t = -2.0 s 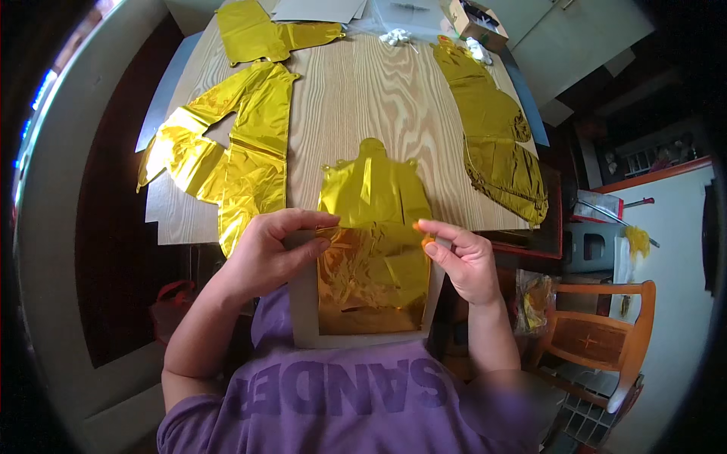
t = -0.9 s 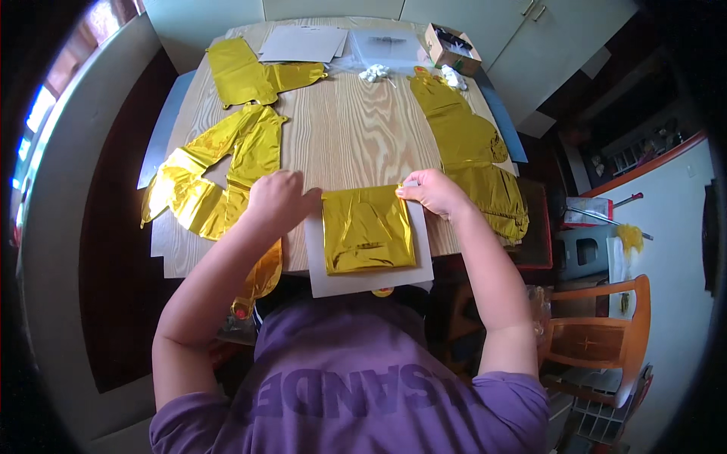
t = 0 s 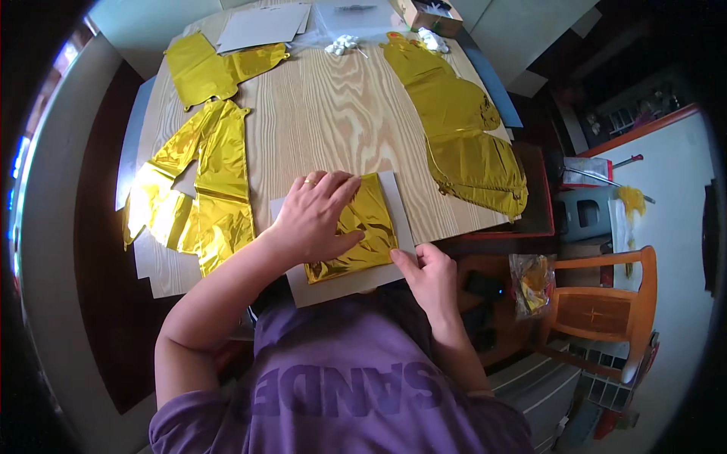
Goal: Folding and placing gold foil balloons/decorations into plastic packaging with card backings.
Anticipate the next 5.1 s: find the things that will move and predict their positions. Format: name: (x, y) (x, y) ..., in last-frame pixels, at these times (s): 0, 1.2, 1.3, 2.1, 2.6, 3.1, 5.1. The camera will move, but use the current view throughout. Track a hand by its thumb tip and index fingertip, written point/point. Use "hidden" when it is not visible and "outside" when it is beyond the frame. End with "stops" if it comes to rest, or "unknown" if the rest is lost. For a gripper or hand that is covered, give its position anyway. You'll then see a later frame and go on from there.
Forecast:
folded gold foil balloon: (352, 227) (342, 236) (348, 230) (349, 215) (346, 214) (346, 214) (340, 211)
white card backing: (346, 237) (345, 244) (350, 238) (347, 226) (342, 228) (342, 228) (342, 223)
left hand: (355, 234)/(356, 178) (357, 176)/(333, 188) (354, 179)/(332, 191) (364, 228)/(352, 173) (367, 242)/(354, 183) (353, 250)/(338, 182) (324, 258)/(325, 202)
right hand: (394, 251)/(411, 261) (402, 259)/(400, 258) (404, 256)/(403, 256) (398, 247)/(414, 236) (409, 240)/(421, 226) (338, 222)/(358, 171) (403, 251)/(392, 256)

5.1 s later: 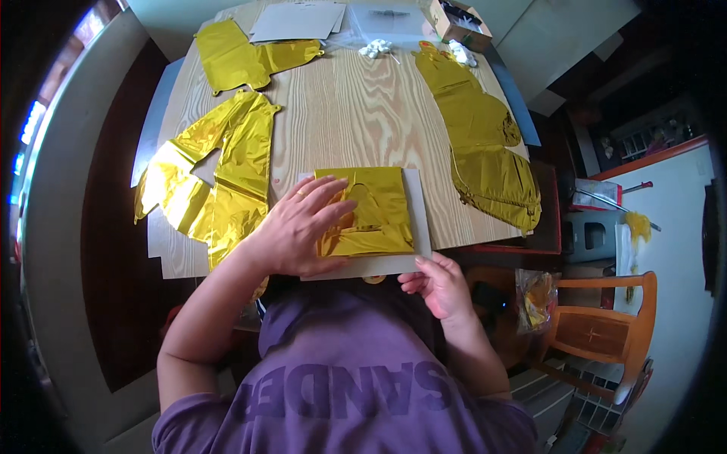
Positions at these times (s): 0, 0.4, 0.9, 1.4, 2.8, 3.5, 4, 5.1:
folded gold foil balloon: (365, 212) (363, 214) (360, 211) (366, 211) (363, 197) (352, 196) (349, 201) (349, 208)
white card backing: (365, 224) (363, 225) (363, 225) (366, 225) (376, 118) (356, 225) (353, 223) (350, 220)
left hand: (344, 257)/(351, 202) (334, 264)/(340, 225) (336, 257)/(344, 223) (334, 234)/(347, 217) (330, 228)/(345, 206) (324, 233)/(336, 207) (318, 236)/(330, 210) (323, 245)/(333, 221)
right hand: (420, 257)/(409, 261) (428, 259)/(444, 242) (391, 242)/(385, 223) (408, 264)/(429, 250) (431, 138)/(430, 146) (388, 145)/(392, 147) (367, 145)/(374, 151) (367, 154)/(377, 162)

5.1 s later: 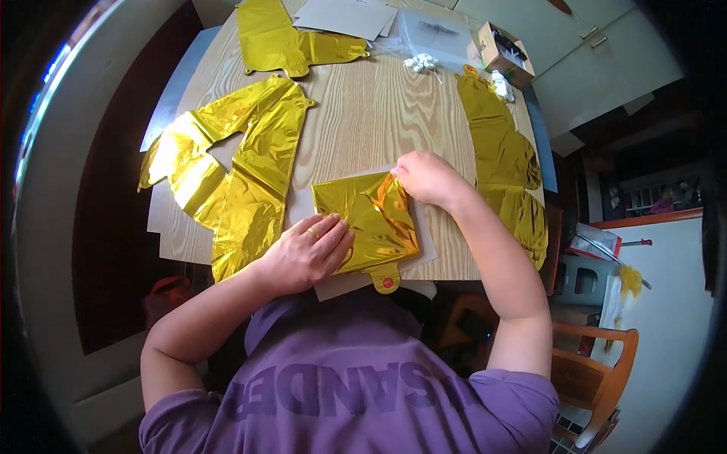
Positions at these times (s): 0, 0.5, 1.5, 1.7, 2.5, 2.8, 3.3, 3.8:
folded gold foil balloon: (366, 221) (367, 220) (356, 220) (358, 225) (358, 227) (376, 207) (387, 203) (387, 203)
white card backing: (362, 233) (364, 232) (350, 232) (352, 234) (352, 236) (372, 217) (383, 215) (383, 215)
left hand: (334, 255)/(350, 234) (333, 249)/(350, 227) (324, 184)/(322, 167) (329, 191)/(323, 177) (324, 248)/(317, 197) (339, 200)/(345, 160) (365, 230)/(358, 165) (428, 229)/(405, 172)
right hand: (394, 171)/(402, 179) (396, 169)/(404, 172) (366, 217)/(372, 172) (368, 221)/(371, 175) (367, 227)/(369, 179) (383, 210)/(400, 167) (380, 209)/(399, 164) (385, 214)/(400, 165)

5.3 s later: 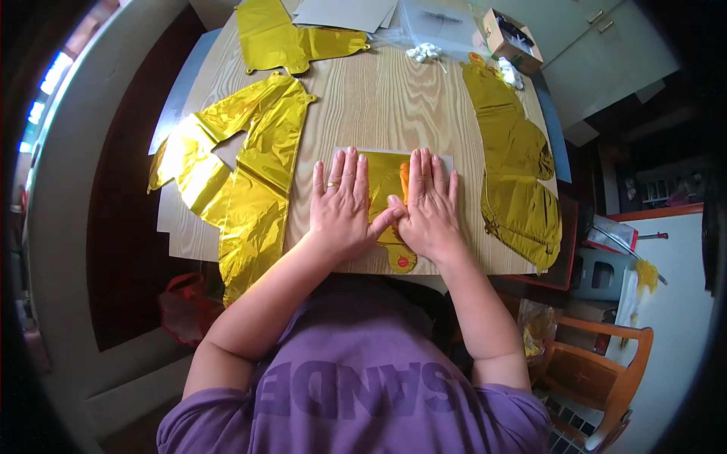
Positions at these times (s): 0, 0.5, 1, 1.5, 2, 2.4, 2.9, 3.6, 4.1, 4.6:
folded gold foil balloon: (385, 196) (385, 196) (385, 196) (385, 196) (385, 196) (387, 189) (393, 204) (404, 195) (401, 212) (398, 211)
small white ribbon roll: hidden hidden hidden hidden (430, 102) (435, 267) hidden hidden hidden hidden
left hand: (397, 210)/(358, 156) (395, 208)/(363, 151) (352, 236)/(370, 222) (358, 234)/(374, 209) (363, 228)/(375, 211) (352, 204)/(370, 186) (357, 190)/(370, 178) (367, 183)/(374, 173) (361, 255)/(382, 218) (381, 235)/(373, 168)

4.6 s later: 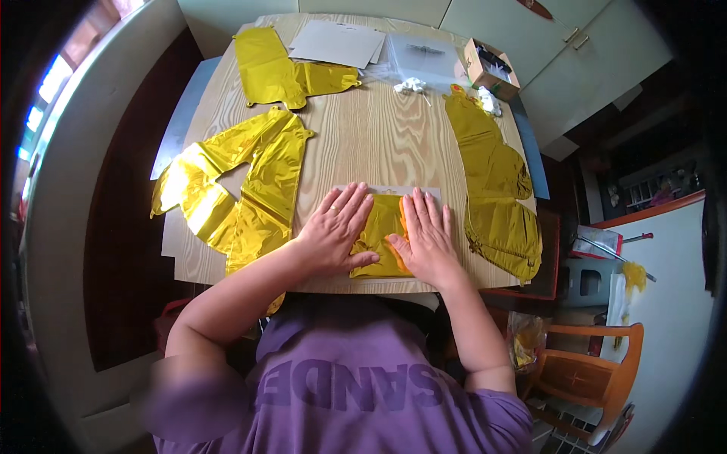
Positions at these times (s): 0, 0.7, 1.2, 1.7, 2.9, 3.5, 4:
folded gold foil balloon: (383, 235) (383, 235) (383, 235) (383, 235) (383, 235) (462, 295) (391, 274)
white card backing: (385, 232) (385, 232) (385, 232) (385, 232) (385, 232) (459, 291) (392, 272)
clear plastic bag with printed warning: hidden hidden (419, 70) (424, 51) (367, 176) (365, 187) (365, 204)
left hand: (376, 258)/(367, 197) (381, 256)/(362, 199) (390, 261)/(372, 208) (388, 254)/(373, 195) (335, 197)/(339, 182) (343, 213)/(341, 209) (347, 227)/(344, 224)
right hand: (392, 235)/(410, 195) (428, 147)/(429, 143) (422, 67)/(437, 68) (433, 22)/(438, 28) (460, 297)/(467, 283) (470, 321)/(476, 300) (411, 291)/(410, 285)

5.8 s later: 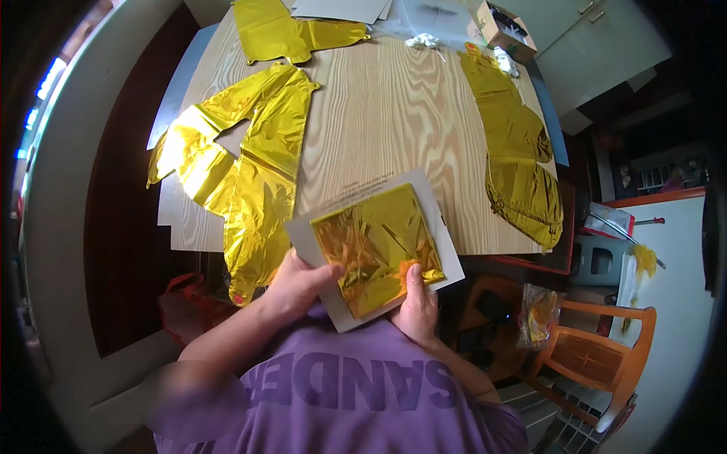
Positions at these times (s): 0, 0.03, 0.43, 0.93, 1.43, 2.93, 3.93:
folded gold foil balloon: (376, 249) (376, 248) (393, 280) (390, 278) (385, 237) (391, 207) (391, 207)
white card backing: (376, 249) (374, 247) (380, 276) (376, 269) (373, 238) (379, 209) (379, 209)
clear plastic bag with printed warning: (366, 207) (367, 205) (387, 238) (379, 256) (374, 231) (373, 207) (383, 214)
left hand: (343, 264)/(348, 248) (341, 262)/(348, 246) (349, 261)/(355, 246) (324, 316)/(332, 279) (339, 299)/(314, 234) (375, 204)/(358, 147) (373, 275)/(381, 213)
right hand: (417, 268)/(399, 259) (417, 270)/(398, 260) (461, 234)/(442, 222) (437, 299)/(420, 292) (422, 306)/(447, 258) (424, 271)/(426, 252) (403, 270)/(392, 259)

